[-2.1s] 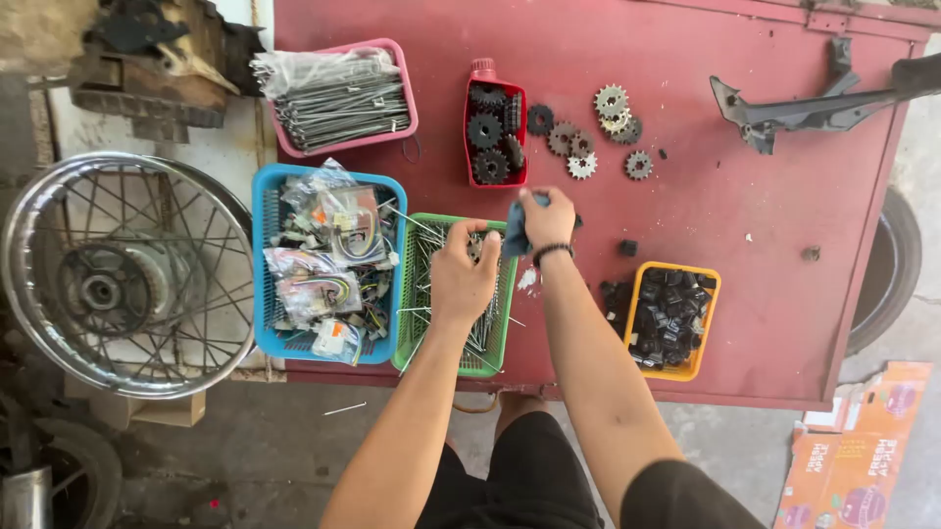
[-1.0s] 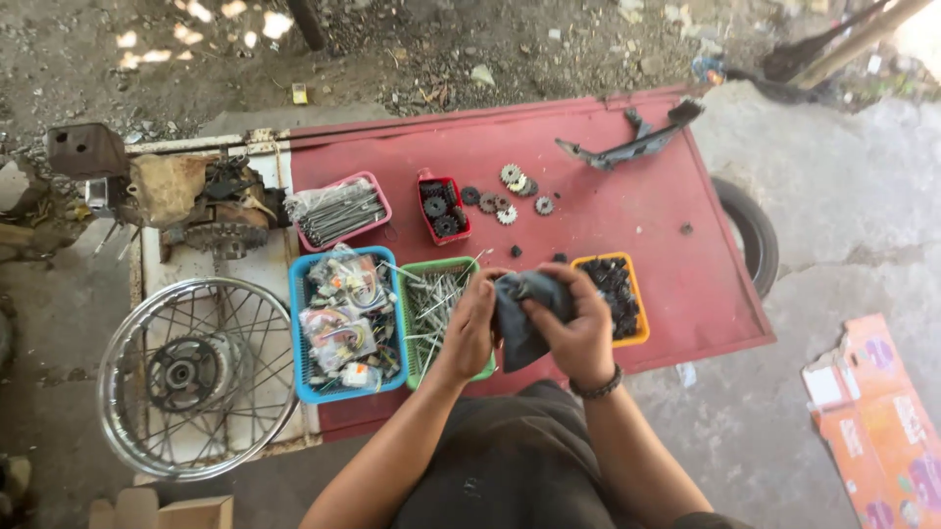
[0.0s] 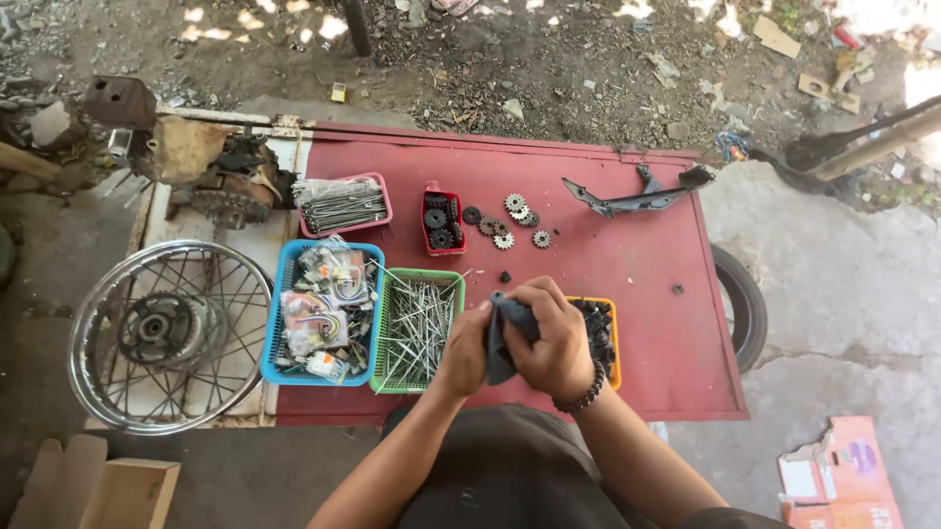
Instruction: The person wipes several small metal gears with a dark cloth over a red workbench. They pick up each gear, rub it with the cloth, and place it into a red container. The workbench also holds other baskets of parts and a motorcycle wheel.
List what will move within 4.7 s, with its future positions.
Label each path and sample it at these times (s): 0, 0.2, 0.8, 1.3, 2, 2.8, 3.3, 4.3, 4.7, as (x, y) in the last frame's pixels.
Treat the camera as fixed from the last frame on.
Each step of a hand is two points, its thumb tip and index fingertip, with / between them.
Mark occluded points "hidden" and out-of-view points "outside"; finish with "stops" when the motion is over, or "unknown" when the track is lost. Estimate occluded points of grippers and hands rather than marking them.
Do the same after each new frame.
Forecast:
dark blue-grey cloth: (504, 335) (465, 356) (432, 374) (452, 392) (540, 363) (430, 352) (440, 346) (565, 373) (509, 350)
brownish metal gear: hidden (451, 324) (421, 343) (453, 332) (517, 344) (457, 344) (414, 344) (534, 331) (484, 317)
left hand: (486, 301)/(512, 328) (449, 290)/(493, 304) (426, 309)/(473, 317) (435, 308)/(484, 294) (510, 308)/(552, 300) (432, 301)/(470, 310) (419, 308)/(468, 299) (525, 307)/(555, 278) (477, 293)/(497, 299)
right hand: (507, 317)/(504, 298) (463, 343)/(458, 320) (435, 358)/(434, 338) (449, 378)/(444, 356) (535, 365)/(536, 341) (424, 344)/(422, 324) (441, 332)/(455, 305) (566, 358)/(559, 335) (513, 332)/(514, 311)

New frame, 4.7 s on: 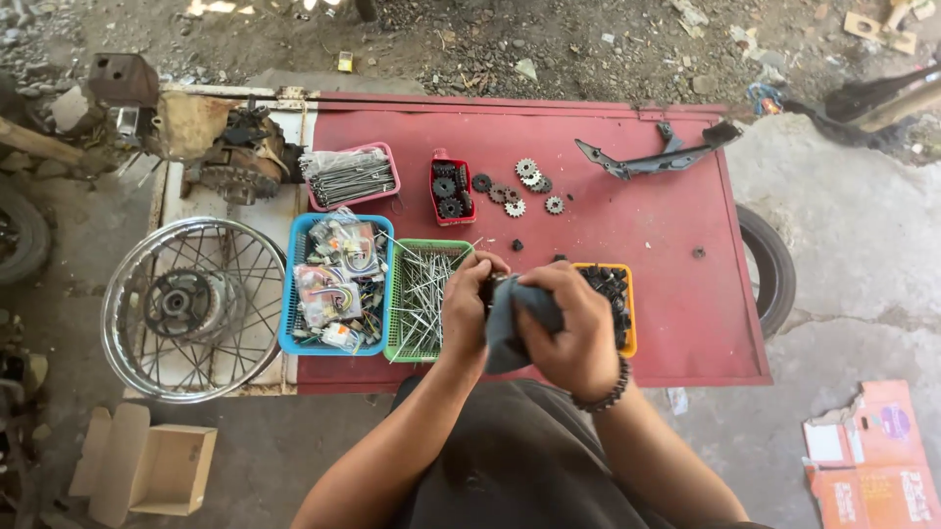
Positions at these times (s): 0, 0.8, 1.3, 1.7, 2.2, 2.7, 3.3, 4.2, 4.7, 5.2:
dark blue-grey cloth: (513, 320) (392, 321) (452, 318) (513, 312) (503, 299) (420, 312) (427, 278) (537, 297) (482, 297) (353, 331)
brownish metal gear: (491, 289) (439, 287) (403, 285) (399, 278) (394, 269) (389, 261) hidden hidden (446, 318) (300, 299)
left hand: (483, 265)/(504, 271) (402, 281)/(426, 256) (414, 259)/(463, 244) (500, 267)/(541, 245) (482, 271)/(512, 232) (422, 250)/(468, 212) (420, 241)/(479, 235) (511, 266)/(550, 235) (453, 280)/(498, 256) (331, 261)/(395, 255)
right hand: (518, 303)/(517, 282) (390, 299)/(393, 279) (452, 311)/(445, 284) (516, 302)/(508, 279) (504, 290)/(495, 267) (420, 303)/(417, 282) (421, 277)/(423, 256) (531, 302)/(529, 280) (478, 299)/(474, 282) (340, 337)/(353, 325)

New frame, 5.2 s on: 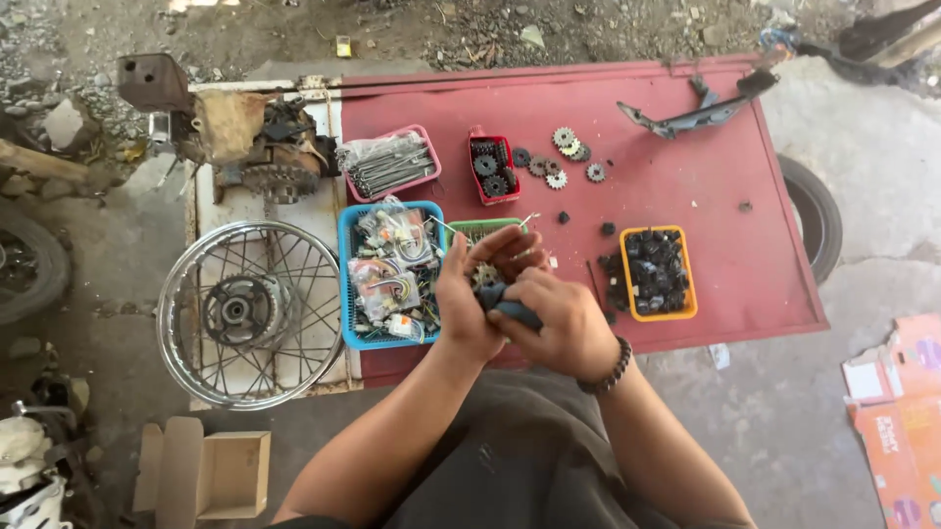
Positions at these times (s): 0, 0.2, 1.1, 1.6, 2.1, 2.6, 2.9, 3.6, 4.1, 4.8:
dark blue-grey cloth: (507, 307) (510, 314) (494, 231) (512, 235) (507, 234) (518, 230) (531, 259) (517, 265) (539, 258) (604, 288)
brownish metal gear: (487, 281) (465, 261) (476, 179) (512, 190) stops
shiny silver gear: (556, 179) (556, 179) (556, 179) (556, 179) (556, 179) (556, 179) (538, 199) (504, 239) hidden hidden
bunch of dark rusty gears: (540, 165) (540, 165) (540, 165) (540, 165) (540, 165) (494, 179) (508, 200) (491, 171) (521, 233) hidden
left hand: (453, 238)/(514, 226) (449, 237)/(496, 252) (493, 237)/(492, 236) (497, 235)/(497, 234) (502, 234)/(504, 232) (508, 245)/(504, 242) (515, 258)/(506, 250) (504, 241)/(506, 234) (518, 267)/(529, 254) (572, 268)/(588, 252)
right hand: (494, 314)/(505, 301) (484, 313)/(501, 304) (492, 231)/(495, 232) (517, 238)/(514, 216) (512, 240)/(508, 227) (515, 234)/(520, 217) (526, 261)/(531, 244) (516, 272)/(512, 256) (545, 277)/(554, 250) (604, 305)/(595, 263)

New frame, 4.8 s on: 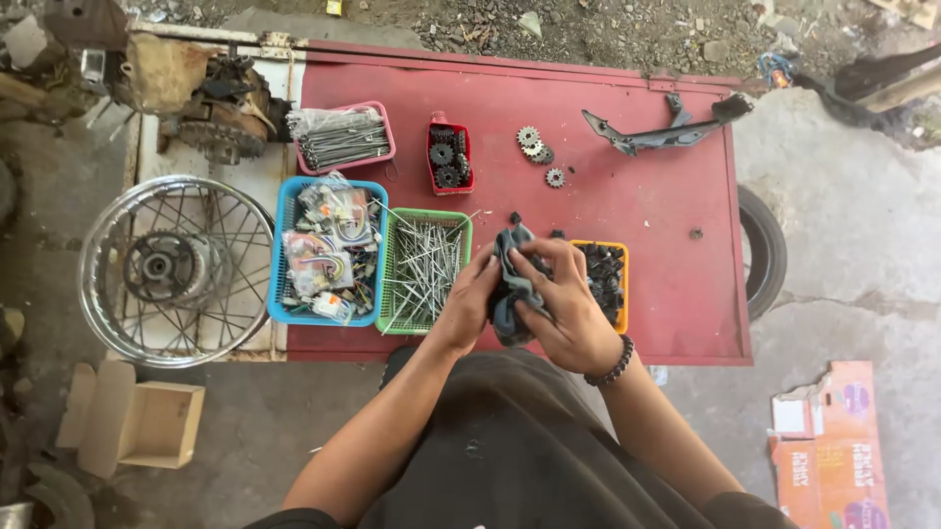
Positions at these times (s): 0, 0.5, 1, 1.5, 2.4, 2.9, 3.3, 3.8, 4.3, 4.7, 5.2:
dark blue-grey cloth: (516, 284) (483, 320) (428, 327) (425, 319) (521, 307) (486, 312) (471, 289) (419, 313) (479, 311) (581, 281) (504, 293)
shiny silver gear: hidden (477, 260) (434, 272) (435, 273) (473, 268) (493, 266) (467, 266) (434, 266) (480, 269) (533, 281) hidden
bunch of dark rusty gears: hidden hidden hidden hidden hidden hidden (316, 316) (385, 310) (457, 303) (515, 298) hidden
left hand: (494, 257)/(518, 241) (445, 254)/(483, 252) (406, 259)/(441, 258) (408, 260)/(441, 261) (480, 269)/(509, 267) (471, 268)/(503, 261) (435, 256)/(468, 264) (410, 246)/(443, 248) (463, 255)/(493, 254) (522, 272)/(532, 250) (475, 250)/(493, 246)
right hand: (514, 304)/(508, 251) (486, 313)/(480, 293) (428, 330)/(433, 307) (420, 324)/(425, 306) (519, 315)/(527, 294) (478, 337)/(478, 313) (476, 283)/(478, 256) (428, 327)/(427, 299) (483, 323)/(483, 298) (578, 257)/(579, 243) (498, 282)/(497, 254)

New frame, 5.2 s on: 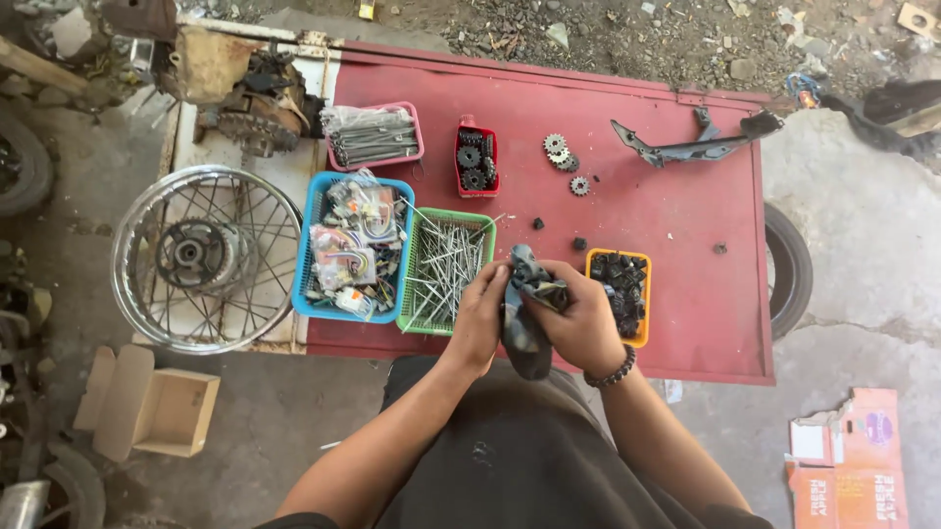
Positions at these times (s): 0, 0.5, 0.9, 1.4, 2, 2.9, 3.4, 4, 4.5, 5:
dark blue-grey cloth: (528, 312) (446, 304) (466, 316) (508, 333) (546, 333) (427, 323) (488, 323) (496, 248) (503, 269) (503, 246)
shiny silver gear: hidden hidden hidden (494, 290) (441, 278) (361, 260) (403, 239) (484, 194) (483, 174) (483, 174)
bunch of dark rusty gears: hidden hidden hidden hidden hidden hidden (435, 283) (461, 241) stops
left hand: (500, 268)/(519, 265) (440, 250)/(472, 258) (445, 271)/(478, 281) (484, 267)/(518, 266) (508, 289)/(539, 289) (413, 255)/(446, 260) (454, 296)/(469, 261) (470, 237)/(470, 232) (461, 234)/(464, 224) (451, 216)/(484, 209)
right hand: (523, 301)/(523, 273) (452, 314)/(443, 291) (481, 316)/(472, 295) (515, 349)/(502, 329) (545, 352)/(539, 316) (424, 326)/(422, 308) (483, 319)/(491, 286) (496, 235)/(503, 231) (502, 253)/(514, 241) (509, 253)/(510, 210)

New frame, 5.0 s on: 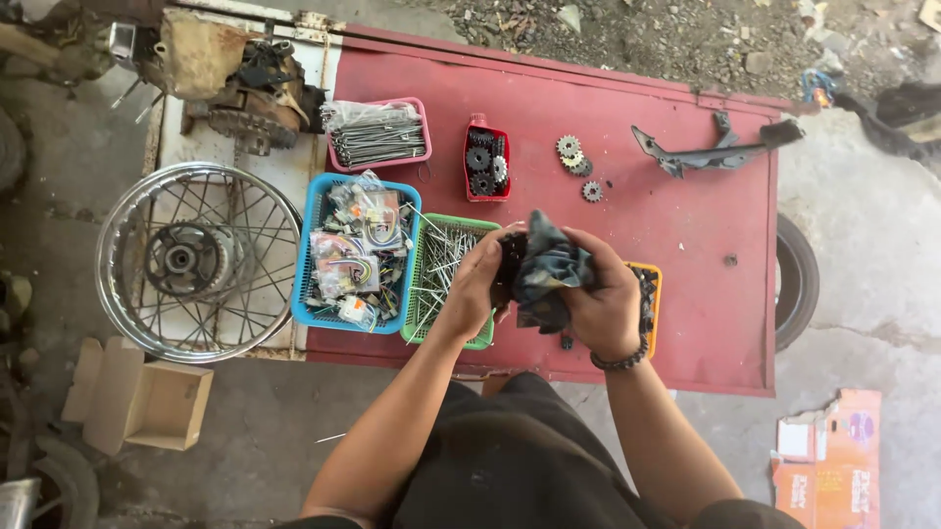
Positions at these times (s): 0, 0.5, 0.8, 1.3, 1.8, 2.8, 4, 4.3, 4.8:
dark blue-grey cloth: (548, 272) (477, 345) (484, 357) (550, 354) (652, 348) (526, 353) (614, 348) (680, 318) (604, 325)
bunch of dark rusty gears: (509, 267) hidden hidden hidden (607, 364) (503, 354) (589, 367) (621, 354) (553, 328)
left hand: (492, 239)/(527, 228) (463, 285)/(503, 293) (472, 293)/(511, 308) (535, 308)/(580, 295) (601, 320)/(637, 305) (503, 289)/(548, 286) (599, 307)/(627, 341) (623, 319)/(654, 300) (552, 279)/(581, 281)
right hand: (553, 278)/(559, 233) (490, 363)/(469, 334) (502, 365)/(486, 339) (571, 370)/(558, 331) (661, 352)/(646, 324) (545, 371)/(525, 353) (614, 366)/(624, 367) (636, 357)/(654, 356) (573, 354)/(588, 349)

